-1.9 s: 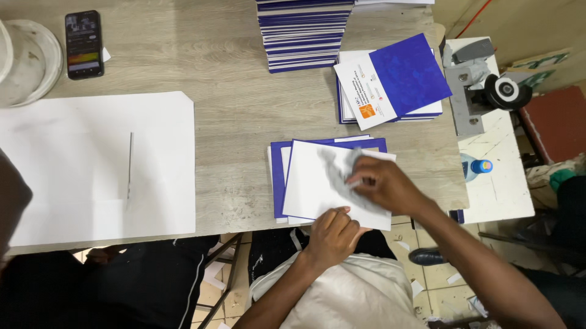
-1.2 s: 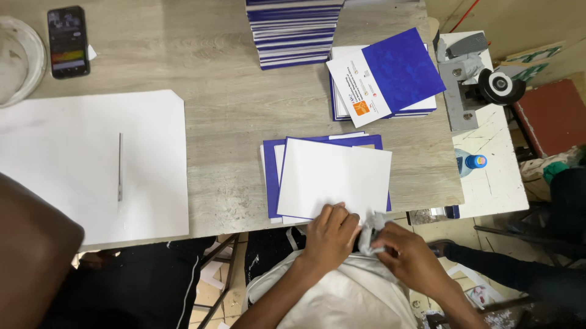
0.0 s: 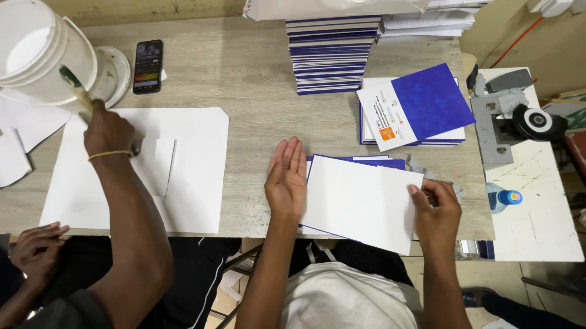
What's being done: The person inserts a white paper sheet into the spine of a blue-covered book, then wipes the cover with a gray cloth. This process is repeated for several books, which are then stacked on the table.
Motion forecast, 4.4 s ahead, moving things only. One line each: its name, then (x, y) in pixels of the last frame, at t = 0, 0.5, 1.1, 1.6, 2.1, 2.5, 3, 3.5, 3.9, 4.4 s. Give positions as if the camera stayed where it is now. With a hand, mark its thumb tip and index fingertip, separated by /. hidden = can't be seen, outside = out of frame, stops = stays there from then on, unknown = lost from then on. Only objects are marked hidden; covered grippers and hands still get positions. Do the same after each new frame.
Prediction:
blue book cover with white lining: (362, 203) (424, 112) (414, 112) stops
blue book cover: hidden (358, 198) (355, 207) (355, 214) (356, 218) (354, 212) (364, 206) (364, 209) (364, 222) (368, 254)
blue book cover: hidden hidden (353, 167) (352, 171) (357, 172) (358, 186) (365, 203) (366, 205) (366, 209) (367, 231)
left hand: (279, 159)/(283, 142) (289, 192)/(289, 178) (320, 222)/(300, 197) (321, 234)/(301, 207) (306, 212)/(301, 208) (289, 202)/(296, 189) (301, 209)/(307, 185) (296, 201)/(317, 195) (296, 196)/(310, 188) (304, 240)/(313, 233)
right hand: (410, 189)/(418, 184) (477, 90)/(483, 85) (393, 204)/(401, 188) (398, 210)/(405, 192) (399, 212)/(412, 198) (412, 222)/(424, 198) (399, 210)/(419, 174) (424, 198)/(414, 191) (422, 213)/(425, 188) (421, 252)/(422, 228)

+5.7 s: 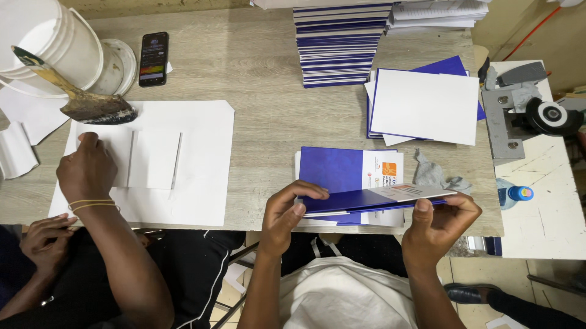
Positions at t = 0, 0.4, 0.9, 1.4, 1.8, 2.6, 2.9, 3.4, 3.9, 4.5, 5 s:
blue book cover: (371, 209) (371, 208) (364, 211) (357, 196) (357, 196) (357, 196) (357, 196) (361, 196) (361, 204) (365, 215) (371, 219)
blue book cover: (374, 201) (374, 200) hidden hidden hidden hidden hidden hidden hidden (367, 177) (367, 177)
white paper sheet: hidden hidden (76, 122) (76, 122) (273, 121) (331, 258) (342, 241) (362, 201) (360, 212) (369, 221) (377, 224)
left hand: (303, 205)/(322, 199) (303, 194)/(316, 192) (319, 183)/(312, 169) (280, 138)/(272, 133) (256, 107)/(254, 104) (336, 214)/(334, 207) (318, 216)/(313, 214) (313, 186)/(305, 175) (305, 187)/(294, 174) (296, 193)/(291, 171) (307, 199)/(305, 188)
right hand: (426, 200)/(446, 203) (428, 205)/(444, 202) (414, 186)/(420, 197) (430, 168)/(437, 162) (436, 198)/(424, 199) (360, 221)/(360, 212) (403, 231)/(400, 233) (403, 181)/(415, 172) (418, 183)/(429, 170) (439, 185)/(433, 192) (441, 186)/(441, 195)

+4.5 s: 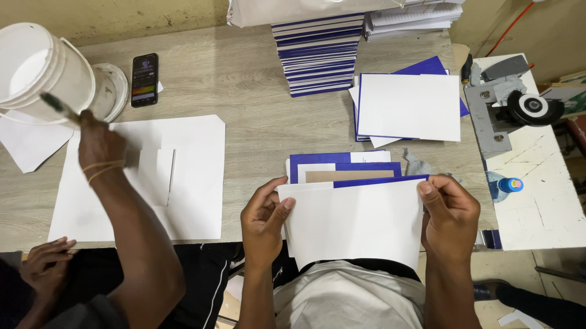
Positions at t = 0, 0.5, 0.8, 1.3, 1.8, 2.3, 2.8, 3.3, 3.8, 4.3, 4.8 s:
gray cloth: (419, 167) (419, 167) (419, 167) (419, 167) (419, 167) (419, 167) (419, 167) (419, 167) (419, 167) (437, 179) (379, 141)
blue book cover: (353, 218) (358, 221) (358, 227) (357, 233) (352, 235) (356, 240) (352, 240) (324, 205) (340, 170) (345, 185) (346, 187)
white paper sheet: (353, 223) (359, 226) (358, 231) (359, 238) (354, 239) (356, 243) (352, 243) (324, 208) (339, 170) (344, 185) (345, 187)
left hand: (287, 201)/(281, 180) (296, 207)/(294, 196) (291, 205)/(292, 198) (282, 205)/(283, 195) (276, 205)/(278, 196) (286, 218)/(282, 202) (282, 215)/(287, 209) (242, 199)/(250, 201) (286, 207)/(297, 208) (288, 191)/(277, 178) (387, 228)/(366, 187)
right hand: (426, 183)/(421, 191) (428, 184)/(428, 193) (429, 187)/(428, 195) (436, 197)/(433, 207) (424, 201)/(425, 193) (432, 196)/(429, 207) (426, 194)/(422, 207) (392, 211)/(382, 221) (406, 201)/(405, 232) (441, 202)/(440, 190) (383, 160)/(385, 158)

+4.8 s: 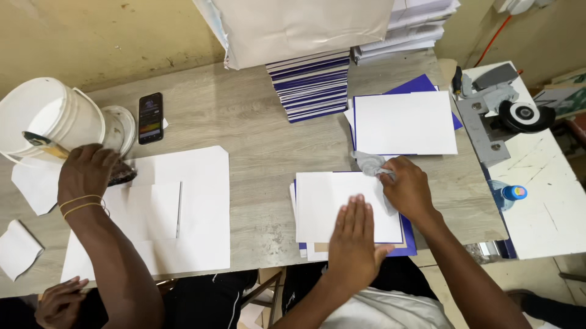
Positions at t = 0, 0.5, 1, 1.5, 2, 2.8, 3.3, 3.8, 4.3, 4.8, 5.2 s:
gray cloth: (374, 165) (268, 213) (270, 244) (349, 202) (381, 192) (370, 173) (294, 173) (384, 240) (445, 217) (458, 227) (458, 227)
blue book cover: (349, 207) (346, 199) (344, 202) (344, 206) (344, 207) (345, 206) (345, 206) (345, 207) (343, 202) (342, 202) (367, 183)
white paper sheet: (348, 207) (346, 199) (344, 202) (344, 206) (344, 207) (346, 206) (346, 206) (345, 207) (343, 203) (342, 202) (368, 184)
left hand: (393, 245)/(368, 205) (380, 249)/(377, 215) (375, 242)/(376, 213) (281, 206)/(304, 190) (281, 197)/(309, 184) (326, 222)/(334, 216) (329, 226)/(336, 236) (328, 220)/(340, 221) (297, 182)/(280, 170) (292, 173)/(292, 170) (300, 183)/(300, 174)
right hand: (383, 175)/(384, 173) (291, 219)/(285, 218) (304, 240)/(294, 247) (370, 222)/(368, 219) (393, 217)/(393, 215) (372, 177)/(375, 178) (298, 178)/(301, 179) (392, 253)/(390, 251) (434, 199)/(444, 184) (385, 179)/(391, 168) (442, 154)/(438, 169)

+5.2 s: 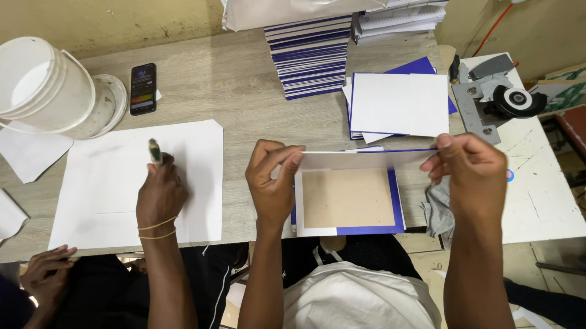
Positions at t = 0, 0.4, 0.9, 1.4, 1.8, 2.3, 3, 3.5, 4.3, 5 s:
blue book cover: (366, 158) (394, 111) (391, 111) (394, 121) (394, 119) (416, 100) (404, 127) (398, 118) (399, 113) (400, 107)
stack of blue book covers: (397, 104) (397, 104) (397, 104) (395, 118) (396, 114) (424, 85) (405, 118) (399, 110) stops
left hand: (300, 153)/(301, 145) (295, 180)/(294, 172) (305, 213)/(300, 202) (341, 128)/(337, 122) (375, 86)/(365, 100) (396, 87)/(389, 57) (379, 98)/(364, 97) (362, 119)/(342, 87) (372, 105)/(351, 104) (239, 160)/(231, 159)
right hand: (440, 134)/(435, 149) (434, 130)/(446, 133) (394, 190)/(400, 192) (438, 100)/(455, 107) (421, 102)/(435, 113) (449, 96)/(460, 74) (416, 120)/(443, 92) (411, 119)/(441, 96) (420, 107)/(434, 100) (434, 100)/(431, 103)

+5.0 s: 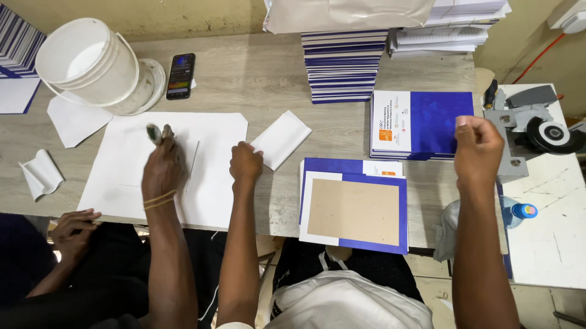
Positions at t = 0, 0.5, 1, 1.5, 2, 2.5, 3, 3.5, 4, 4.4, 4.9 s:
blue book cover: (353, 211) (353, 211) (353, 211) (353, 211) (356, 206) (356, 210) (357, 226) (357, 231) (357, 236) (351, 242) (356, 246)
white paper sheet: (280, 140) (292, 154) (289, 217) (348, 252) (358, 224) (355, 226) (356, 235) (357, 236) (357, 241) (352, 246) (357, 250)
left hand: (259, 152)/(252, 150) (276, 160)/(273, 162) (276, 188)/(284, 176) (317, 219)/(316, 219) (312, 196)/(302, 186) (312, 202)/(300, 188) (301, 200)/(296, 176) (295, 204)/(298, 193) (295, 206)/(299, 202) (289, 208)/(295, 212) (292, 220)/(299, 221)
right hand: (462, 120)/(459, 123) (300, 161)/(297, 155) (314, 210)/(313, 210) (385, 250)/(387, 246) (401, 204)/(410, 196) (399, 210)/(415, 197) (427, 209)/(423, 210) (429, 213)/(427, 217) (428, 218)/(425, 224) (424, 219)/(425, 217) (433, 218)/(432, 229)

